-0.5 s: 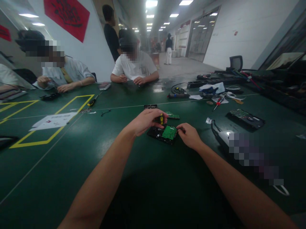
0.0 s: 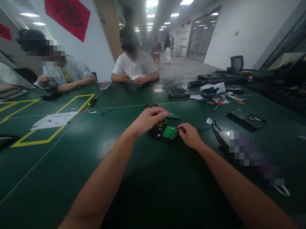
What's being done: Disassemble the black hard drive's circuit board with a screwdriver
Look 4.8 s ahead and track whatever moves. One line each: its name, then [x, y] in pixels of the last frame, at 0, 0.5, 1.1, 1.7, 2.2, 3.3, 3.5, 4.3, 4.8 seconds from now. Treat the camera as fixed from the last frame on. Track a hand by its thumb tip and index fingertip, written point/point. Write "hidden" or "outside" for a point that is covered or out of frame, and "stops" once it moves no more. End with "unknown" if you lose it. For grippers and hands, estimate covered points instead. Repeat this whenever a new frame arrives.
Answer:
left hand: [168, 114]/[169, 117] [165, 112]/[169, 116] [172, 119]/[166, 118] [165, 111]/[166, 117] [169, 114]/[164, 120] [166, 114]/[168, 116] [169, 115]/[167, 118] [164, 110]/[168, 115] [166, 114]/[169, 114]

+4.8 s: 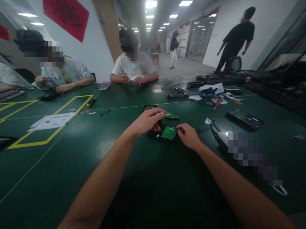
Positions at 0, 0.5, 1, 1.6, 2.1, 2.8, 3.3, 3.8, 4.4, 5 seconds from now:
left hand: [165, 114]/[168, 114] [162, 111]/[167, 114] [166, 115]/[164, 117] [164, 112]/[167, 117] [167, 114]/[167, 119] [165, 114]/[167, 118] [168, 116]/[168, 116] [165, 113]/[169, 114] [169, 118]/[165, 119] [164, 113]/[168, 119]

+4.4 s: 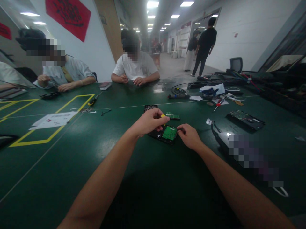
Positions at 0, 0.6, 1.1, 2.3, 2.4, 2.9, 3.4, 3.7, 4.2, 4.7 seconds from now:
yellow and black screwdriver: [164, 120] [164, 121] [165, 122] [164, 122] [164, 122] [164, 122] [165, 122] [165, 121] [164, 121] [171, 122]
left hand: [171, 119]/[166, 119] [166, 113]/[170, 120] [169, 115]/[171, 119] [168, 113]/[169, 118] [168, 114]/[169, 118] [169, 114]/[168, 119] [170, 114]/[165, 118] [169, 114]/[165, 118] [169, 112]/[165, 117] [168, 118]/[173, 117]
right hand: [180, 131]/[177, 129] [180, 131]/[177, 129] [180, 131]/[177, 129] [180, 131]/[177, 129] [180, 131]/[177, 129] [180, 131]/[177, 129] [180, 131]/[177, 129] [180, 131]/[177, 129] [180, 131]/[177, 129] [175, 131]/[175, 120]

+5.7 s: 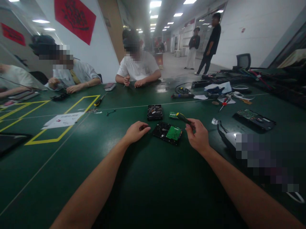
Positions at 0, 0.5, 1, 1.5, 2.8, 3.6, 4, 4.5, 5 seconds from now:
yellow and black screwdriver: [183, 118] [184, 118] [183, 118] [183, 118] [174, 143] [175, 144] [175, 144] [182, 136] [184, 131]
left hand: [149, 128]/[148, 126] [148, 130]/[148, 127] [145, 129]/[144, 129] [145, 130]/[144, 131] [169, 133]/[168, 132] [168, 135]/[170, 134] [168, 136]/[170, 134] [166, 135]/[164, 125] [172, 145]/[165, 126]
right hand: [187, 125]/[186, 120] [188, 124]/[187, 119] [188, 125]/[187, 120] [187, 124]/[187, 120] [174, 138]/[171, 137] [173, 138]/[171, 136] [174, 138]/[170, 136] [183, 136]/[180, 134] [182, 132]/[181, 132]

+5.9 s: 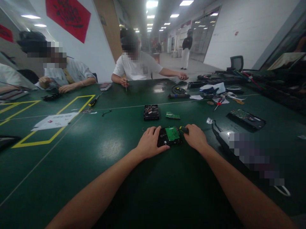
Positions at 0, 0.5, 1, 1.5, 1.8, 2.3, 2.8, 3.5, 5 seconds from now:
yellow and black screwdriver: [184, 130] [184, 129] [178, 134] [177, 134] [179, 133] [179, 133] [177, 135] [182, 129] [185, 124]
left hand: [168, 147]/[162, 126] [170, 150]/[168, 130] [169, 150]/[168, 133] stops
right hand: [186, 132]/[185, 132] [185, 132]/[185, 131] [175, 135]/[176, 136] [175, 136]/[176, 137] [176, 135]/[176, 136] [177, 134]/[177, 135] [177, 137]/[173, 137] [179, 130]/[177, 126] [180, 129]/[188, 113]

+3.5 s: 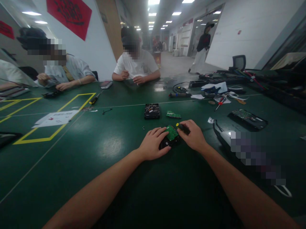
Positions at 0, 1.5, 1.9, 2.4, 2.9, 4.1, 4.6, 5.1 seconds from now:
yellow and black screwdriver: [183, 128] [186, 123] stops
right hand: [180, 129]/[179, 125] [181, 128]/[190, 112] stops

